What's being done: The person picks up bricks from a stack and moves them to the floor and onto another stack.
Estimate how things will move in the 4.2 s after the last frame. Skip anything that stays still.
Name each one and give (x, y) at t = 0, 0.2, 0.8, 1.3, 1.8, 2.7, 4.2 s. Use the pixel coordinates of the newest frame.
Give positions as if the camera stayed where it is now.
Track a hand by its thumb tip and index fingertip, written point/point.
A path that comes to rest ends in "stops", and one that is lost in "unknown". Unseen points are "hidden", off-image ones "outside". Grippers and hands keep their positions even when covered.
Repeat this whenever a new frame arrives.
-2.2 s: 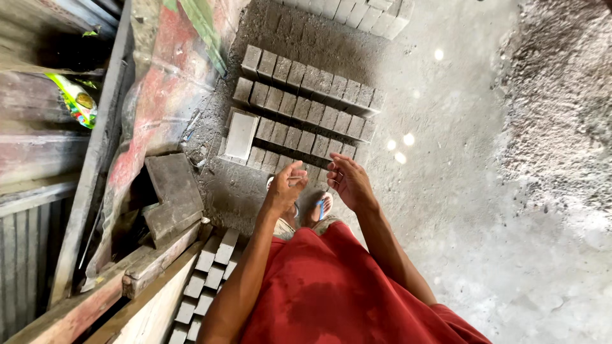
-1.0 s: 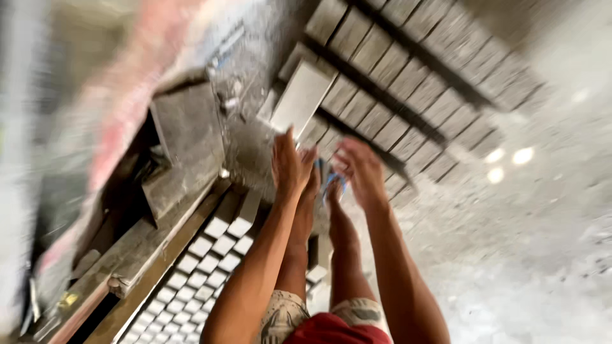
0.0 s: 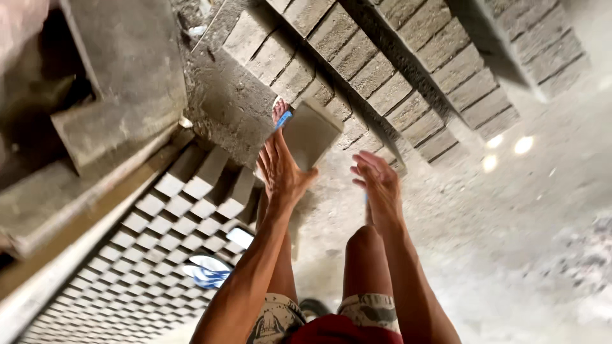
gray concrete brick: (308, 136) (321, 185) (366, 254) (354, 211) (355, 204) (366, 219) (366, 219)
gray concrete brick: hidden hidden (401, 165) (401, 165) (401, 165) (401, 165) (413, 179)
left hand: (310, 172)/(278, 128) (332, 211)/(296, 174) (374, 272)/(355, 246) (364, 217)/(349, 198) (364, 205)/(349, 186) (388, 204)/(391, 191) (389, 183)/(385, 171)
right hand: (358, 162)/(360, 152) (372, 200)/(371, 186) (409, 256)/(406, 241) (378, 205)/(375, 196) (375, 194)/(372, 184) (392, 185)/(412, 172) (407, 195)/(439, 173)

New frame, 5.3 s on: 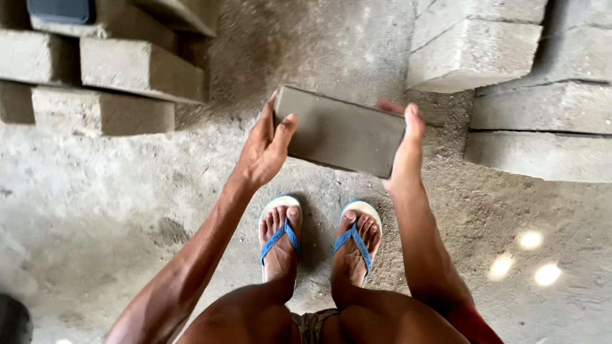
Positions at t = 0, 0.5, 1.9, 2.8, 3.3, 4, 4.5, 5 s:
gray concrete brick: (340, 132) (304, 132) (322, 128) (322, 128) (322, 128) hidden hidden hidden
gray concrete brick: (480, 54) (480, 54) (501, 46) (448, 115) (441, 108) (305, 129) (311, 132) (322, 138)
left hand: (300, 112)/(282, 90) (263, 124)/(253, 111) (440, 95)/(443, 78) (404, 89)/(423, 80) (362, 39)/(369, 26) (254, 143)/(240, 105) (247, 144)/(245, 107) (433, 87)/(458, 69)
right hand: (415, 104)/(381, 103) (363, 97)/(344, 96) (449, 54)/(560, 33) (465, 138)/(469, 150) (448, 164)/(464, 152) (391, 97)/(355, 79) (393, 100)/(366, 77) (494, 130)/(525, 111)

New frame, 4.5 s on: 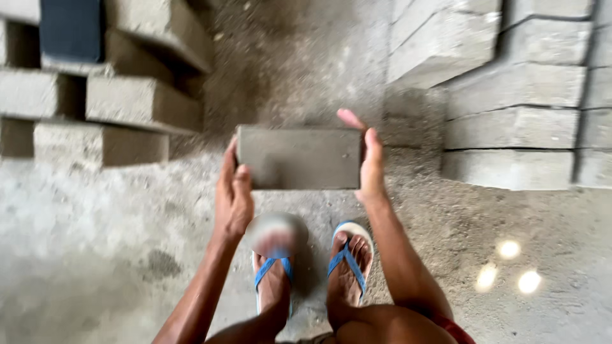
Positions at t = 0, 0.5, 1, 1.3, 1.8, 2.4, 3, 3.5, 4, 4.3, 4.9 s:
gray concrete brick: (449, 48) (449, 48) (449, 48) (452, 43) (434, 95) (424, 101) (301, 157) (302, 160) (310, 165) stops
left hand: (240, 171)/(237, 137) (402, 117)/(421, 102) (414, 117)/(431, 88) (412, 111)/(419, 87) (414, 104)/(416, 84) (340, 37)/(334, 14) (216, 179)/(212, 121) (227, 176)/(216, 125) (254, 113)/(259, 44) (421, 107)/(429, 54) (428, 64)/(412, 41)
right hand: (370, 128)/(345, 109) (458, 151)/(482, 135) (436, 110)/(496, 102) (424, 46)/(508, 40) (447, 81)/(476, 112) (470, 149)/(482, 114) (386, 128)/(353, 118) (384, 137)/(348, 117) (449, 137)/(418, 112) (459, 154)/(460, 130) (423, 18)/outside

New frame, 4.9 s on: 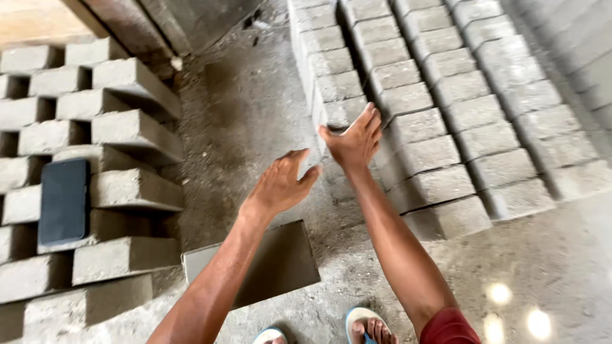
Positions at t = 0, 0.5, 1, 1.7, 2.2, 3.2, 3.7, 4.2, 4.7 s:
gray concrete brick: (344, 114) (352, 149) (350, 170) (263, 233) (245, 263) (234, 261) stops
gray concrete brick: (338, 87) (338, 87) (338, 87) (338, 87) (338, 87) (336, 92) (341, 112) (355, 174) (393, 290)
left hand: (319, 167)/(310, 152) (317, 169)/(310, 145) (314, 165)/(298, 152) (173, 301)/(166, 251) (150, 315)/(132, 265) (328, 92)/(312, 105) (328, 108)/(316, 108) (325, 195)/(328, 183) (331, 292)/(332, 276)
right hand: (320, 133)/(372, 106) (344, 150)/(387, 150) (362, 177)/(385, 178) (332, 205)/(314, 191) (307, 217)/(285, 196) (355, 95)/(362, 97) (360, 103)/(365, 110) (365, 177)/(382, 178) (436, 301)/(420, 265)

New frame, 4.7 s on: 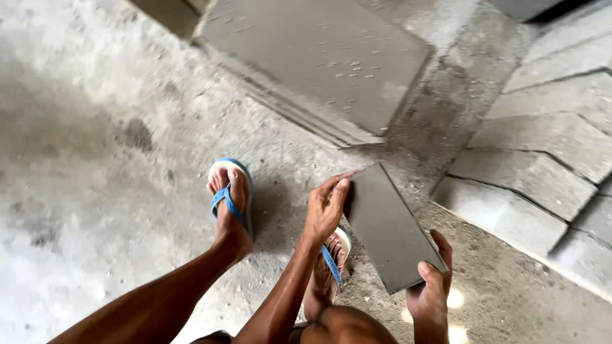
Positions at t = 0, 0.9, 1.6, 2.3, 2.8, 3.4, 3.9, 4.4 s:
gray concrete brick: (393, 227) (285, 151) (287, 145) (281, 147) stops
gray concrete brick: (502, 218) (502, 218) (502, 218) (502, 218) (502, 218) (506, 216) (487, 256) (443, 263)
left hand: (346, 180)/(356, 171) (235, 140)/(244, 127) (237, 141)/(243, 122) (378, 200)/(379, 174) (417, 237)/(432, 223) (403, 237)/(404, 213) (433, 216)/(435, 197) (405, 213)/(404, 193)
right hand: (421, 267)/(434, 234) (331, 145)/(320, 142) (355, 153)/(359, 153) (411, 217)/(398, 221) (409, 254)/(443, 241) (484, 223)/(570, 245) (503, 298)/(509, 291) (460, 314)/(470, 294)

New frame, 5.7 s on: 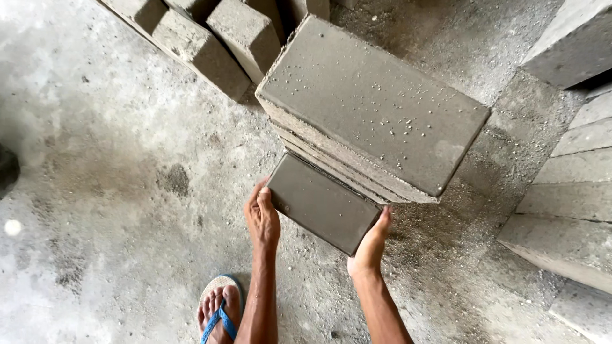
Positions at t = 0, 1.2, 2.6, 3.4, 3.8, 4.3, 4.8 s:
gray concrete brick: (564, 247) (564, 247) (594, 250) (540, 293) (512, 307) (388, 280) (327, 202)
left hand: (265, 193)/(277, 180) (491, 343)/(487, 323) outside/(573, 227) (524, 326)/(511, 296) (500, 299)/(484, 264) (311, 277)/(337, 248) (253, 202)/(272, 181)
right hand: (390, 205)/(379, 200) outside/(493, 321) outside outside/(556, 342) outside outside/(445, 311) (364, 226)/(365, 218)

